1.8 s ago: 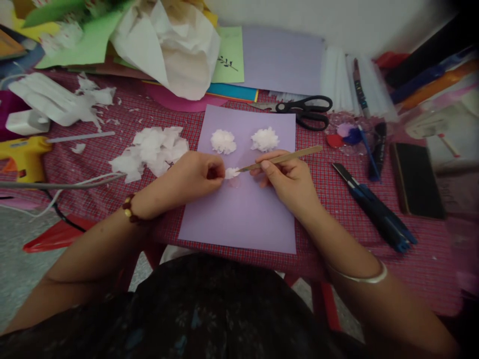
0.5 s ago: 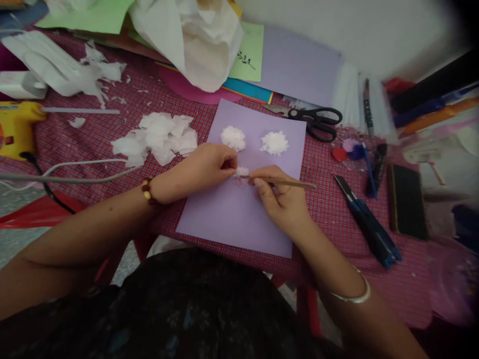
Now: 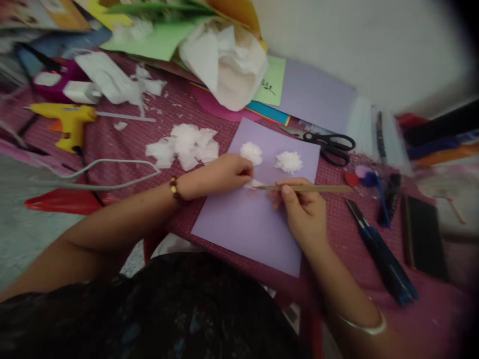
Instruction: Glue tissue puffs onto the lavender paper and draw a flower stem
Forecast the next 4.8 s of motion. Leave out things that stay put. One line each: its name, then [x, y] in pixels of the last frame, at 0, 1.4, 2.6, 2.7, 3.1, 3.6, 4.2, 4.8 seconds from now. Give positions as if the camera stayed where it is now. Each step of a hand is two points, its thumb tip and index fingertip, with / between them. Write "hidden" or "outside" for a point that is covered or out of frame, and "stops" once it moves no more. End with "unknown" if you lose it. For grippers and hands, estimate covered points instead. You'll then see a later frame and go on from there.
flat wooden stick: [303, 188] [301, 185] [314, 183] [317, 183] [332, 188] [305, 192] [299, 190] [318, 185]
white tissue square: hidden hidden [264, 200] [262, 195] [262, 193] [259, 194] [256, 190] hidden
left hand: [248, 179]/[251, 185] [163, 150]/[160, 156] [264, 198]/[267, 192] [262, 194]/[272, 184] [259, 188]/[271, 179] [257, 188]/[268, 181] [246, 167]/[251, 173] [237, 145]/[239, 145]
right hand: [284, 186]/[278, 187] [288, 184]/[281, 183] [299, 179]/[291, 179] [301, 179]/[292, 178] [316, 177]/[307, 184] [286, 188]/[280, 192] [281, 188]/[274, 192] [298, 179]/[293, 183]

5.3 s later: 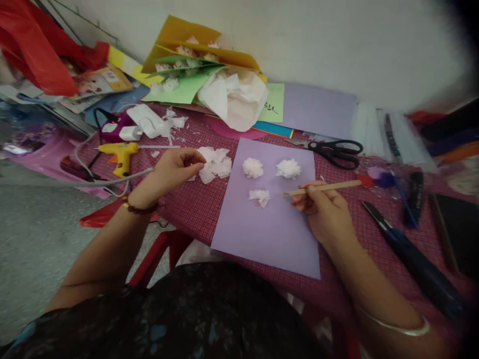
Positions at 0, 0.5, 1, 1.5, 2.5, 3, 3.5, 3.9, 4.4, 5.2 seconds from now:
flat wooden stick: [323, 188] [323, 188] [319, 192] [308, 199] [317, 199] [307, 205] [300, 208] [309, 203] [306, 202] [302, 201]
white tissue square: hidden hidden [207, 170] [249, 195] [253, 199] [261, 199] hidden hidden hidden hidden
left hand: [203, 165]/[203, 165] [202, 183]/[203, 185] [204, 175]/[200, 177] [243, 196]/[240, 199] [245, 199]/[242, 204] [251, 193]/[251, 200] [254, 171]/[245, 174] [254, 176]/[237, 181] [251, 178]/[241, 183] [251, 179]/[240, 183]
right hand: [306, 185]/[302, 188] [305, 188]/[300, 189] [301, 189]/[295, 191] [289, 197]/[285, 200] [297, 196]/[289, 198] [287, 203]/[278, 201] [281, 205]/[271, 204] [288, 202]/[282, 204] [286, 201]/[280, 201] [284, 201]/[277, 202]

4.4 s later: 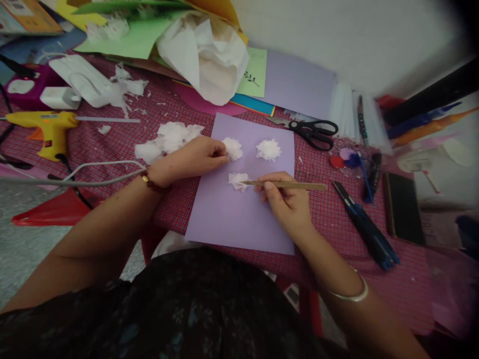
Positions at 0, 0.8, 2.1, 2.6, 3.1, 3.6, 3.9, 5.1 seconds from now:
flat wooden stick: [284, 184] [281, 184] [284, 183] [289, 184] [289, 184] [290, 175] [306, 169] [287, 177]
right hand: [265, 184]/[259, 184] [263, 184]/[256, 186] [266, 182]/[258, 184] [267, 184]/[261, 189] [268, 183]/[263, 189] [273, 174]/[267, 178] [290, 166]/[285, 170] [270, 176]/[263, 178]

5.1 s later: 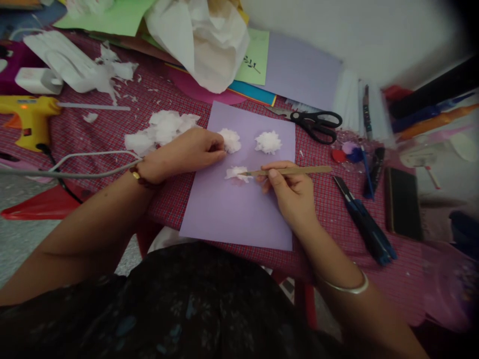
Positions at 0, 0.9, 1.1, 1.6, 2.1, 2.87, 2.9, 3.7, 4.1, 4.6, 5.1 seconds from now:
flat wooden stick: [287, 172] [286, 173] [283, 174] [293, 166] [301, 166] [302, 167] [302, 166] [305, 170] [305, 168] [307, 169] [292, 182]
white tissue square: hidden hidden hidden hidden hidden hidden hidden [204, 145] [234, 178] [235, 183] [235, 188]
white tissue square: hidden hidden hidden hidden hidden hidden hidden [192, 161] [225, 189] [223, 190] [220, 192]
left hand: [225, 154]/[216, 160] [224, 155]/[216, 160] [224, 155]/[216, 160] [226, 150]/[217, 156] [139, 145]/[138, 151] [176, 131]/[169, 122] [176, 131]/[169, 121] [200, 143]/[197, 131] [238, 175]/[239, 173] [239, 178]/[236, 186] [239, 181]/[232, 187]
right hand: [270, 169]/[262, 172] [268, 170]/[262, 173] [264, 172]/[257, 174] [282, 162]/[275, 165] [287, 163]/[282, 167] [287, 163]/[281, 167] [287, 163]/[281, 168] [287, 167]/[280, 166] [292, 165]/[282, 166] [302, 165]/[288, 164] [273, 173]/[268, 174]

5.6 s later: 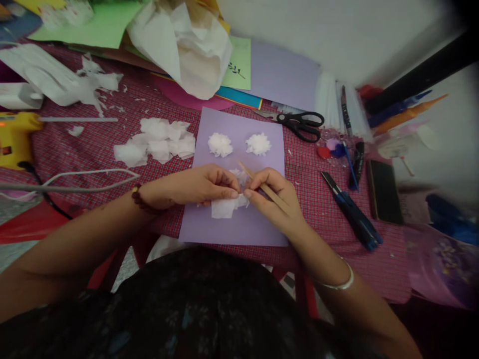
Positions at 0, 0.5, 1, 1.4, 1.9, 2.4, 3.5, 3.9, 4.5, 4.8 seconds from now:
flat wooden stick: [265, 187] [279, 182] [295, 183] [290, 181] [277, 190] [270, 188] [281, 181] [289, 174] [296, 176] [297, 178]
small white tissue puff: [238, 177] [238, 177] [238, 177] [238, 177] [238, 177] [238, 177] [240, 180] [239, 180] [247, 181] [245, 182]
white tissue square: [239, 200] [251, 193] [219, 146] [225, 198] [229, 186] [231, 183] hidden hidden hidden hidden
white tissue square: [222, 208] [222, 215] [239, 222] [239, 222] [239, 222] [239, 222] [251, 235] [256, 235] [261, 234] [261, 234]
left hand: [239, 198]/[237, 201] [240, 211]/[240, 209] [221, 159]/[204, 157] [222, 195]/[221, 201] [226, 180]/[222, 182] [229, 177]/[224, 178] [239, 225]/[232, 224] [244, 230]/[237, 224] [241, 193]/[239, 197] [236, 180]/[233, 184]
right hand: [244, 192]/[253, 192] [258, 183]/[267, 184] [278, 172]/[260, 169] [277, 172]/[261, 175] [260, 185]/[248, 186] [255, 185]/[244, 184] [268, 174]/[258, 183] [283, 162]/[271, 174] [288, 166]/[271, 172] [285, 169]/[272, 183]

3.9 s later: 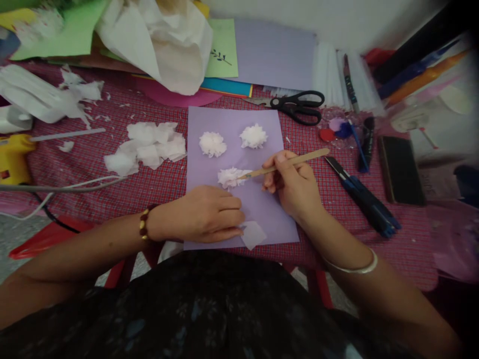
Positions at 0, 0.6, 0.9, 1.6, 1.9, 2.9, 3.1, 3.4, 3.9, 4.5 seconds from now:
flat wooden stick: [284, 165] [291, 167] [293, 169] [286, 170] [295, 163] [298, 186] [298, 186] [305, 172] [281, 180] [272, 186]
left hand: [242, 230]/[235, 224] [233, 192]/[232, 196] [227, 178]/[224, 183] [217, 164]/[220, 163] [214, 162]/[218, 161] [224, 172]/[224, 173] [232, 185]/[237, 180] [229, 181]/[231, 185] [231, 183]/[239, 180] [211, 170]/[225, 159]
right hand: [276, 152]/[266, 167] [280, 157]/[264, 166] [278, 160]/[266, 177] [269, 160]/[258, 174] [278, 151]/[270, 168] [273, 178]/[262, 191] [271, 177]/[261, 192] [296, 158]/[281, 178] [267, 171]/[262, 190] [256, 181]/[251, 194]

